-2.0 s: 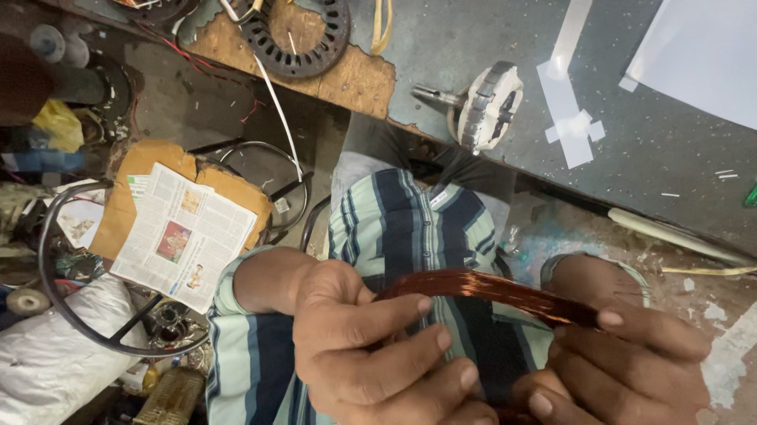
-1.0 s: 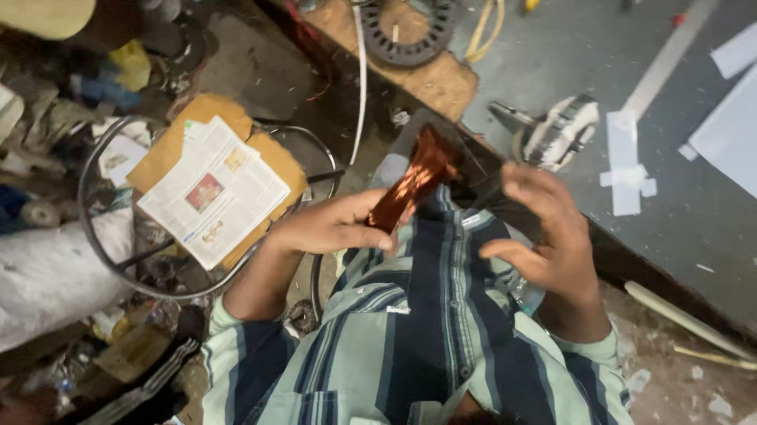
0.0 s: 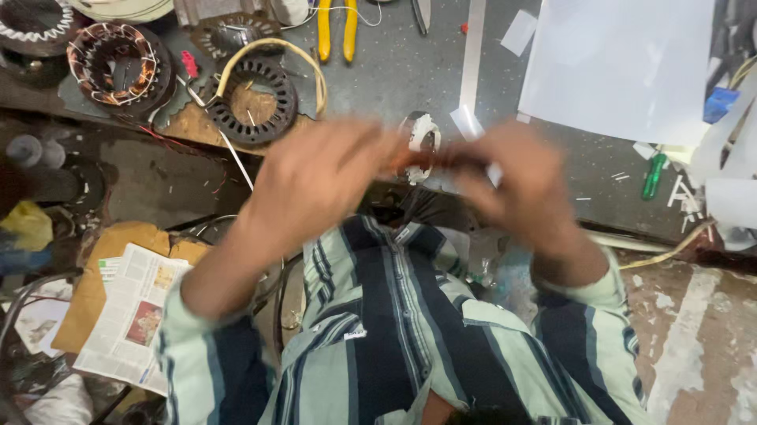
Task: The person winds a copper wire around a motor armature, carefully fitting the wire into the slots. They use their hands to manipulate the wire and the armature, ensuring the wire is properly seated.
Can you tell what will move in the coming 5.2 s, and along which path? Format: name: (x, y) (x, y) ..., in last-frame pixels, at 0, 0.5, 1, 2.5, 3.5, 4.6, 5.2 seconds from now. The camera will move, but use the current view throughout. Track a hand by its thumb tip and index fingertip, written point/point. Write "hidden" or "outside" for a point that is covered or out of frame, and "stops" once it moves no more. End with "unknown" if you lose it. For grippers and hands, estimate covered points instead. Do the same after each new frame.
thick copper wire coil bundle: (428, 158) (419, 64) (429, 71) (418, 60) (422, 64) hidden (428, 71)
left hand: (388, 160)/(395, 133) (379, 57)/(387, 42) (373, 77)/(369, 58) (380, 11)/outside (245, 93)/(222, 60) (234, 113)/(227, 103) (242, 202)/(233, 193)
right hand: (456, 162)/(455, 150) (460, 67)/(458, 60) (446, 60)/(453, 42) (411, 66)/(412, 53) (408, 27)/(408, 23) (347, 74)/(324, 35) outside

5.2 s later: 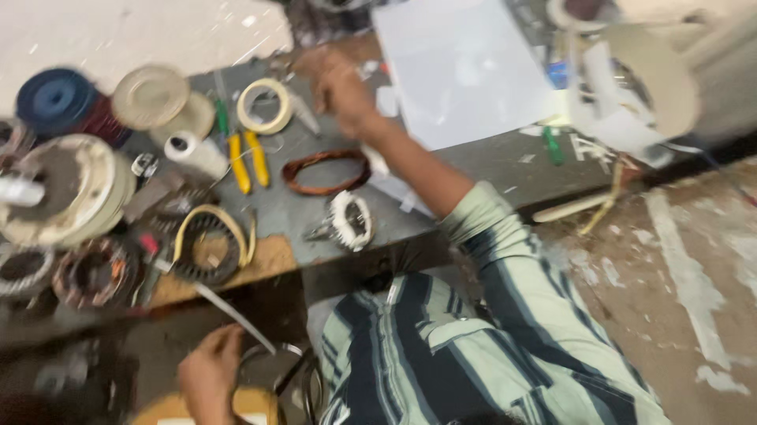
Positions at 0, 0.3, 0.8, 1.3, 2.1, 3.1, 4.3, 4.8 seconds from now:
thick copper wire coil bundle: (326, 172) (326, 172) (334, 156) (333, 158) (321, 185) stops
thin copper wire coil: hidden hidden hidden hidden (312, 157) (303, 182) (322, 189) (357, 211)
left hand: (236, 328)/(228, 324) (230, 333)/(226, 312) (311, 138)/(311, 127) (311, 142)/(310, 135) (268, 181)/(276, 160) (325, 210)/(325, 195) (315, 240)/(312, 229) (342, 251)/(343, 239)
right hand: (307, 65)/(299, 62) (365, 85)/(361, 72) (334, 139)/(340, 136) (343, 138)/(338, 133) (361, 109)/(335, 123) (350, 148)/(333, 147) (373, 261)/(371, 207) (375, 245)/(366, 230)

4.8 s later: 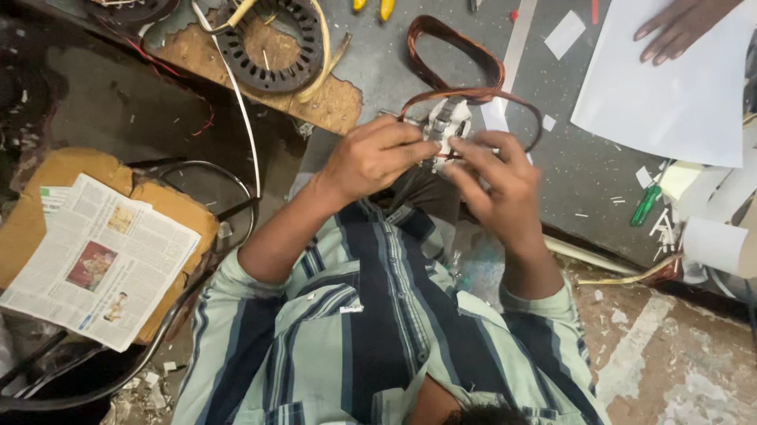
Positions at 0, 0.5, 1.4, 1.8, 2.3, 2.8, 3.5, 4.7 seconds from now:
thin copper wire coil: (471, 123) (466, 123) (478, 120) (464, 128) (453, 130) (452, 133) (450, 136) (440, 137)
left hand: (417, 152)/(434, 143) (410, 146)/(421, 135) (483, 96)/(518, 71) (444, 106)/(476, 106) (426, 106)/(446, 98) (426, 116)/(435, 104) (422, 136)/(438, 91) (422, 170)/(480, 83)
right hand: (455, 170)/(462, 149) (454, 161)/(453, 154) (481, 171)/(488, 153) (500, 117)/(487, 98) (469, 132)/(460, 116) (467, 132)/(466, 117) (466, 127)/(461, 111) (458, 154)/(458, 112)

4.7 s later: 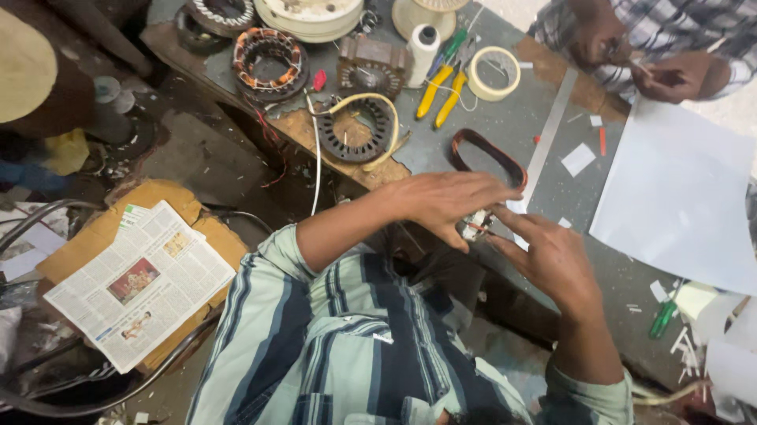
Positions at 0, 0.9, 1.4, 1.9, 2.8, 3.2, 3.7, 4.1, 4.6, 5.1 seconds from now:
thin copper wire coil: (480, 227) (483, 234) (471, 234) (476, 240) (466, 229) (487, 250) (485, 263) (475, 266) stops
left hand: (460, 250)/(519, 193) (478, 254)/(511, 191) (431, 216)/(442, 205) (407, 215)/(418, 214) (500, 263)/(530, 238) (497, 263)/(507, 246) (468, 281)/(471, 274) (453, 256)/(462, 251) (450, 247)/(463, 243) (449, 249)/(465, 242)
right hand: (492, 243)/(497, 211) (497, 258)/(498, 232) (482, 274)/(493, 231) (490, 269)/(491, 235) (500, 271)/(510, 254) (495, 290)/(474, 296) (483, 255)/(481, 237) (476, 248)/(482, 243) (477, 251)/(482, 249) (474, 254)/(480, 249)

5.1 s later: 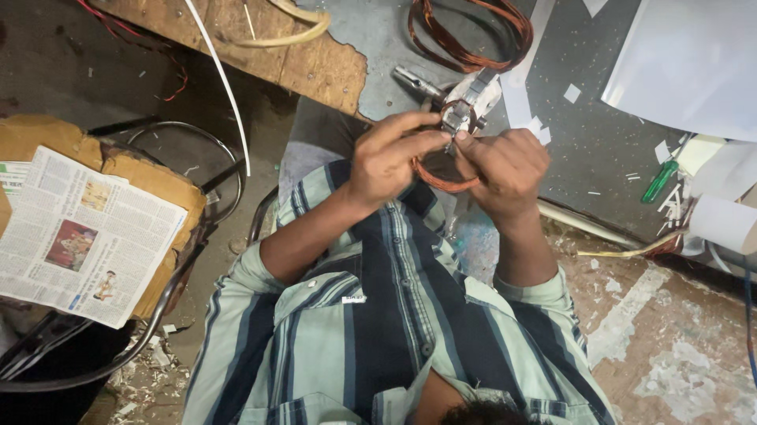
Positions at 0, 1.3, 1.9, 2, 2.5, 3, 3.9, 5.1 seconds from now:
thin copper wire coil: (451, 159) (458, 115) (455, 117) (455, 116) hidden hidden (476, 150) (476, 150)
motor armature with white slot insulation: (465, 106) (465, 106) (465, 106) (465, 106) (482, 111) (479, 105) (480, 117) (482, 117)
left hand: (420, 143)/(440, 133) (445, 98)/(456, 83) (441, 98)/(449, 87) (440, 95)/(450, 82) (473, 127)/(507, 92) (475, 140)/(505, 106) (486, 139)/(503, 117) (483, 139)/(500, 118)
right hand: (454, 146)/(462, 139) (478, 114)/(485, 102) (475, 118)/(479, 104) (478, 116)/(479, 102) (480, 128)/(471, 122) (519, 136)/(507, 122) (468, 164)/(458, 169) (460, 177)/(461, 171)

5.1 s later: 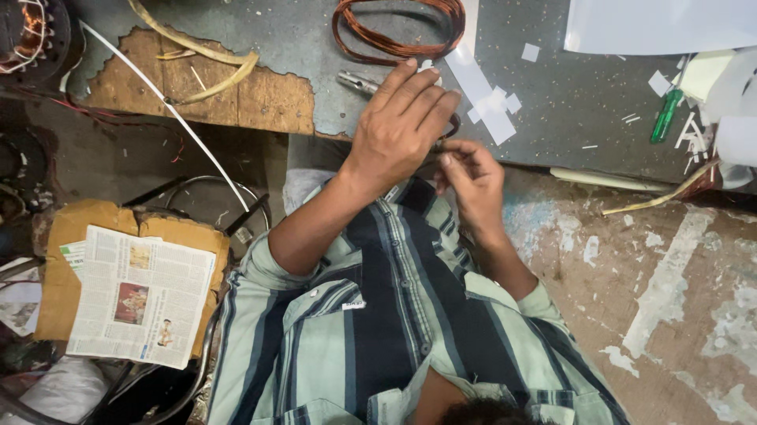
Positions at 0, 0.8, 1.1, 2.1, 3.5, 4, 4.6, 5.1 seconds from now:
thin copper wire coil: (447, 130) (393, 109) (395, 122) (408, 133) (411, 136) (413, 135) (422, 127) (422, 127)
translucent insulation strip: (481, 94) (481, 94) (481, 94) (481, 94) (481, 94) (481, 94) (481, 94) (488, 146)
left hand: (441, 119)/(450, 93) (452, 142)/(462, 116) (436, 171)/(440, 156) (421, 176)/(421, 165) (399, 139)/(405, 128) (389, 136)/(400, 126) (371, 154)/(343, 89) (354, 177)/(341, 154)
right hand: (446, 161)/(447, 154) (416, 171)/(433, 144) (440, 148)/(449, 126) (423, 151)/(447, 132) (431, 151)/(434, 139) (429, 153)/(437, 143) (466, 149)/(467, 139) (515, 170)/(526, 171)

